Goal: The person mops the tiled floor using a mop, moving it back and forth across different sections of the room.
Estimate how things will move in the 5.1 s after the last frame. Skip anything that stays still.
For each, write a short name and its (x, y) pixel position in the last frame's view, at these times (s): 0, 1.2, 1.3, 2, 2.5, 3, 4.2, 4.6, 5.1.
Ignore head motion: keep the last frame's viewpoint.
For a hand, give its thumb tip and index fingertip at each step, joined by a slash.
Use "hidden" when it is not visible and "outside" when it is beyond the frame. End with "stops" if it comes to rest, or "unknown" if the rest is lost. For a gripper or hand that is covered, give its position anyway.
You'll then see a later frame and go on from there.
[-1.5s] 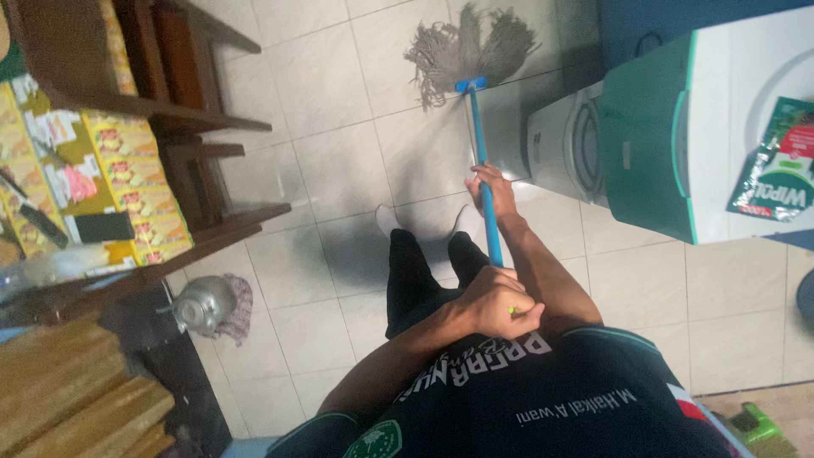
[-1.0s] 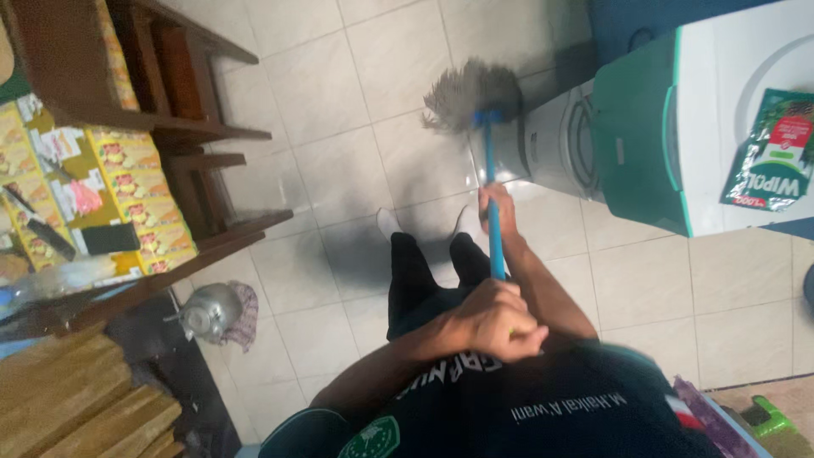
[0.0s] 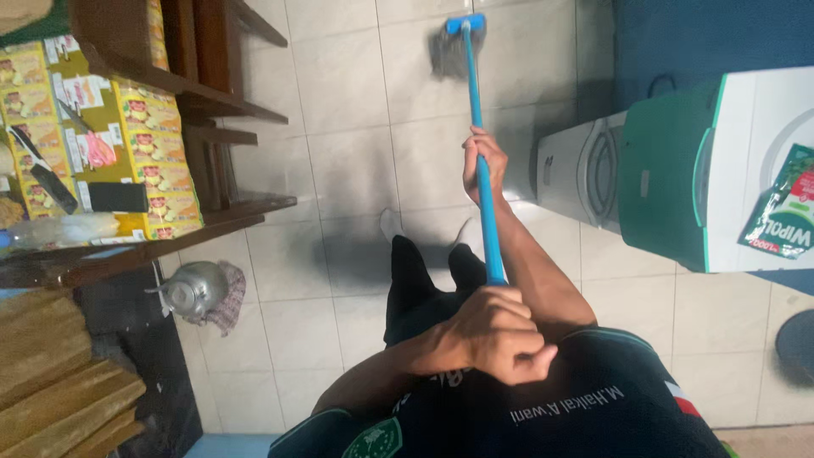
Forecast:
string mop with blue handle: (476, 108) (443, 151) (436, 159) (368, 150) (335, 154) (313, 168) (307, 42) (298, 11) (303, 44)
left hand: (548, 351)/(510, 353) (515, 287)/(481, 309) (509, 307)/(478, 327) (411, 286)/(389, 307) (391, 290)/(374, 304) (359, 298)/(342, 316) (355, 148)/(336, 163) (352, 87)/(336, 124) (369, 126)/(362, 152)
right hand: (471, 141)/(466, 152) (440, 185)/(449, 190) (434, 197)/(444, 205) (375, 191)/(391, 194) (358, 186)/(366, 189) (343, 201)/(350, 204) (337, 93)/(347, 98) (330, 81)/(345, 84) (335, 98)/(344, 106)

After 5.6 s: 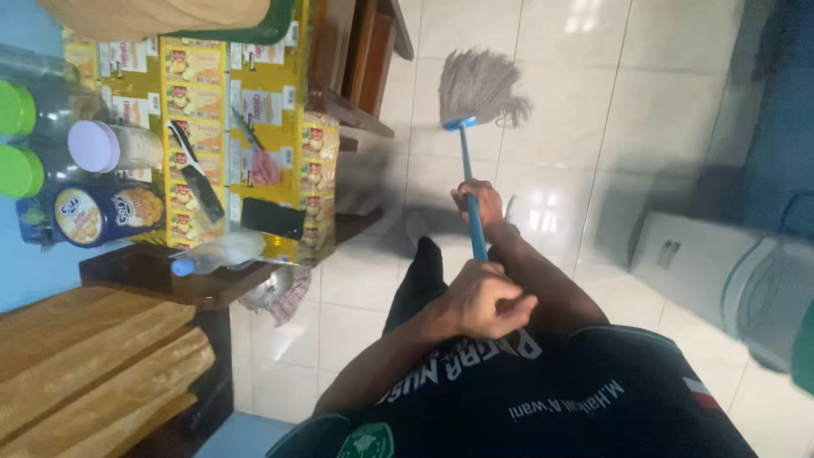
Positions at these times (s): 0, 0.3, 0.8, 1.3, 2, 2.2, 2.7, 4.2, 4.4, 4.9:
string mop with blue handle: (466, 156) (428, 182) (423, 189) (433, 168) (477, 167) (473, 179) (487, 172) (612, 197) (610, 214) (625, 191)
left hand: (527, 307)/(499, 318) (469, 336)/(446, 345) (448, 358)/(420, 361) (451, 327)/(426, 332) (462, 320)/(436, 323) (463, 337)/(437, 342) (471, 313)/(443, 316) (640, 413)/(599, 407) (656, 410)/(637, 407) (659, 358)/(623, 369)
right hand: (456, 194)/(463, 199) (429, 206)/(433, 212) (424, 216)/(429, 223) (429, 200)/(437, 202) (457, 196)/(467, 200) (451, 207)/(462, 216) (471, 190)/(474, 191) (566, 220)/(565, 227) (567, 236)/(564, 242) (565, 214)/(569, 223)

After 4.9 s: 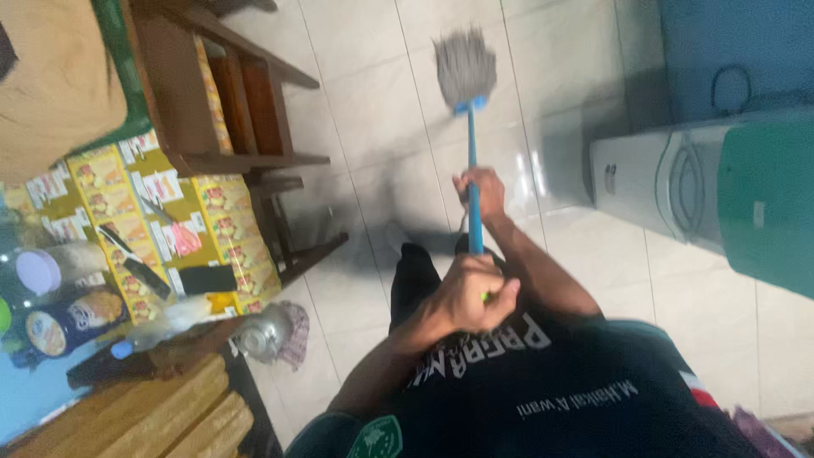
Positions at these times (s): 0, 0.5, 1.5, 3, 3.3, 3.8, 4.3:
string mop with blue handle: (472, 144) (469, 132) (493, 158) (578, 262) (602, 242) (620, 275) (616, 277)
left hand: (514, 289)/(489, 310) (506, 265)/(484, 281) (535, 317)/(508, 329) (649, 447)/(619, 446) (674, 410)/(644, 419) outside outside
right hand: (457, 180)/(466, 187) (460, 158)/(464, 164) (480, 200)/(482, 190) (563, 268)/(561, 267) (569, 252)/(576, 256) (599, 276)/(594, 279) (582, 279)/(587, 287)

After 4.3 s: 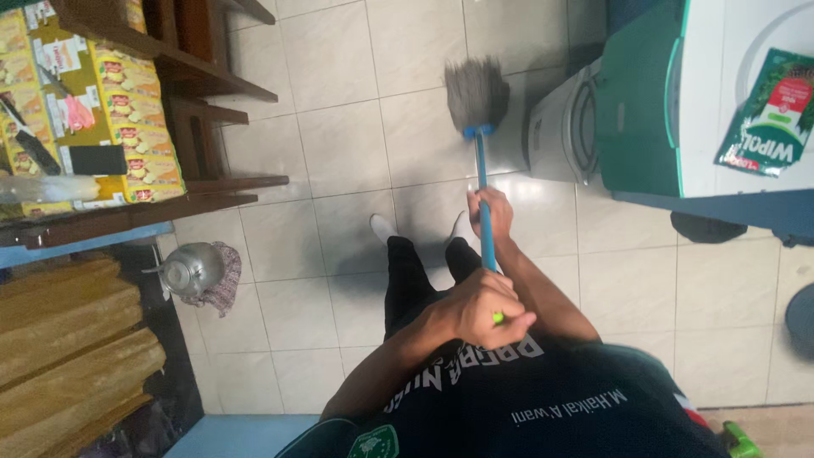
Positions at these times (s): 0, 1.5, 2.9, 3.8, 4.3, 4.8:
string mop with blue handle: (481, 165) (467, 163) (377, 143) (364, 109) (405, 43) (430, 34)
left hand: (528, 320)/(493, 330) (508, 312)/(481, 330) (392, 275)/(376, 291) (370, 225)/(352, 245) (431, 154)/(404, 176) (463, 148)/(440, 158)
right hand: (471, 194)/(477, 205) (457, 193)/(462, 198) (394, 182)/(398, 176) (375, 151)/(387, 153) (415, 89)/(416, 83) (434, 90)/(436, 95)

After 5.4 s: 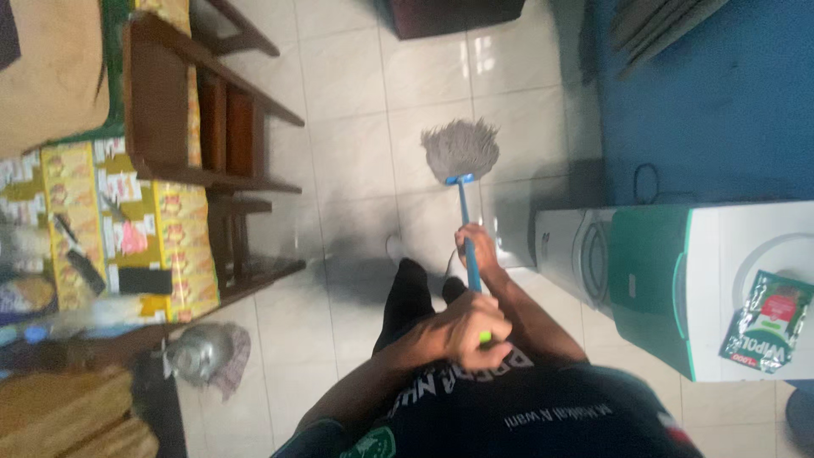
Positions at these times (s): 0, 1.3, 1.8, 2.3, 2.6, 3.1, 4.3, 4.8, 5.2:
string mop with blue handle: (463, 207) (429, 144) (458, 136) (464, 148) (482, 120) (506, 109) (517, 92) (485, 103) (443, 151)
left hand: (506, 351)/(480, 346) (438, 253)/(423, 266) (473, 239)/(453, 252) (488, 263)/(462, 268) (503, 232)/(478, 243) (558, 216)/(531, 223) (588, 197)/(555, 209) (537, 211)/(507, 225) (498, 227)/(469, 241)
right hand: (456, 232)/(460, 241) (425, 185)/(434, 188) (455, 172)/(460, 168) (459, 187)/(462, 194) (469, 163)/(474, 167) (492, 154)/(493, 163) (493, 144)/(503, 153) (469, 150)/(475, 154) (445, 184)/(449, 190)

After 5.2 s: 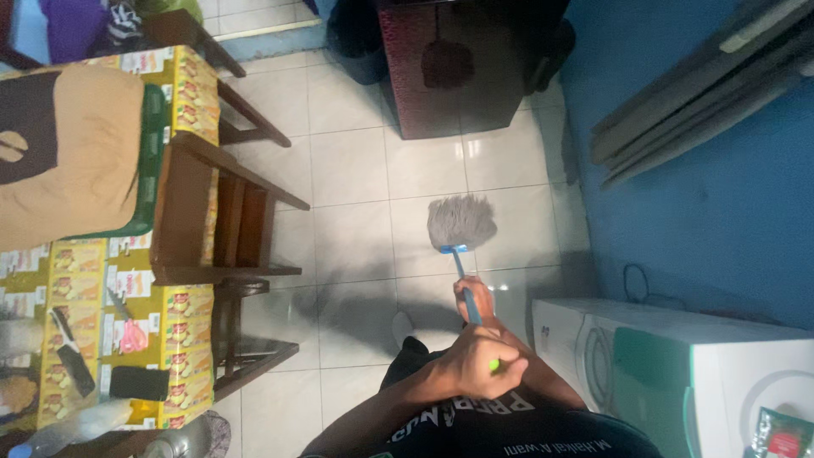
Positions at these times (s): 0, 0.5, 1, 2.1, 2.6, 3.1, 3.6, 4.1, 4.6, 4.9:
string mop with blue handle: (459, 266) (446, 252) (436, 265) (444, 279) (478, 303) (487, 341) (494, 322) (493, 346) (458, 339) (437, 366)
left hand: (524, 365)/(495, 376) (476, 360)/(450, 372) (457, 393)/(433, 399) (466, 428)/(443, 431) outside/(503, 455) outside outside outside outside outside
right hand: (455, 286)/(459, 291) (435, 276)/(445, 279) (435, 284)/(438, 287) (431, 305)/(440, 308) (465, 321)/(467, 321) (472, 350)/(478, 357) (471, 344)/(482, 348) (477, 352)/(477, 357) (440, 350)/(447, 355) (431, 370)/(435, 376)

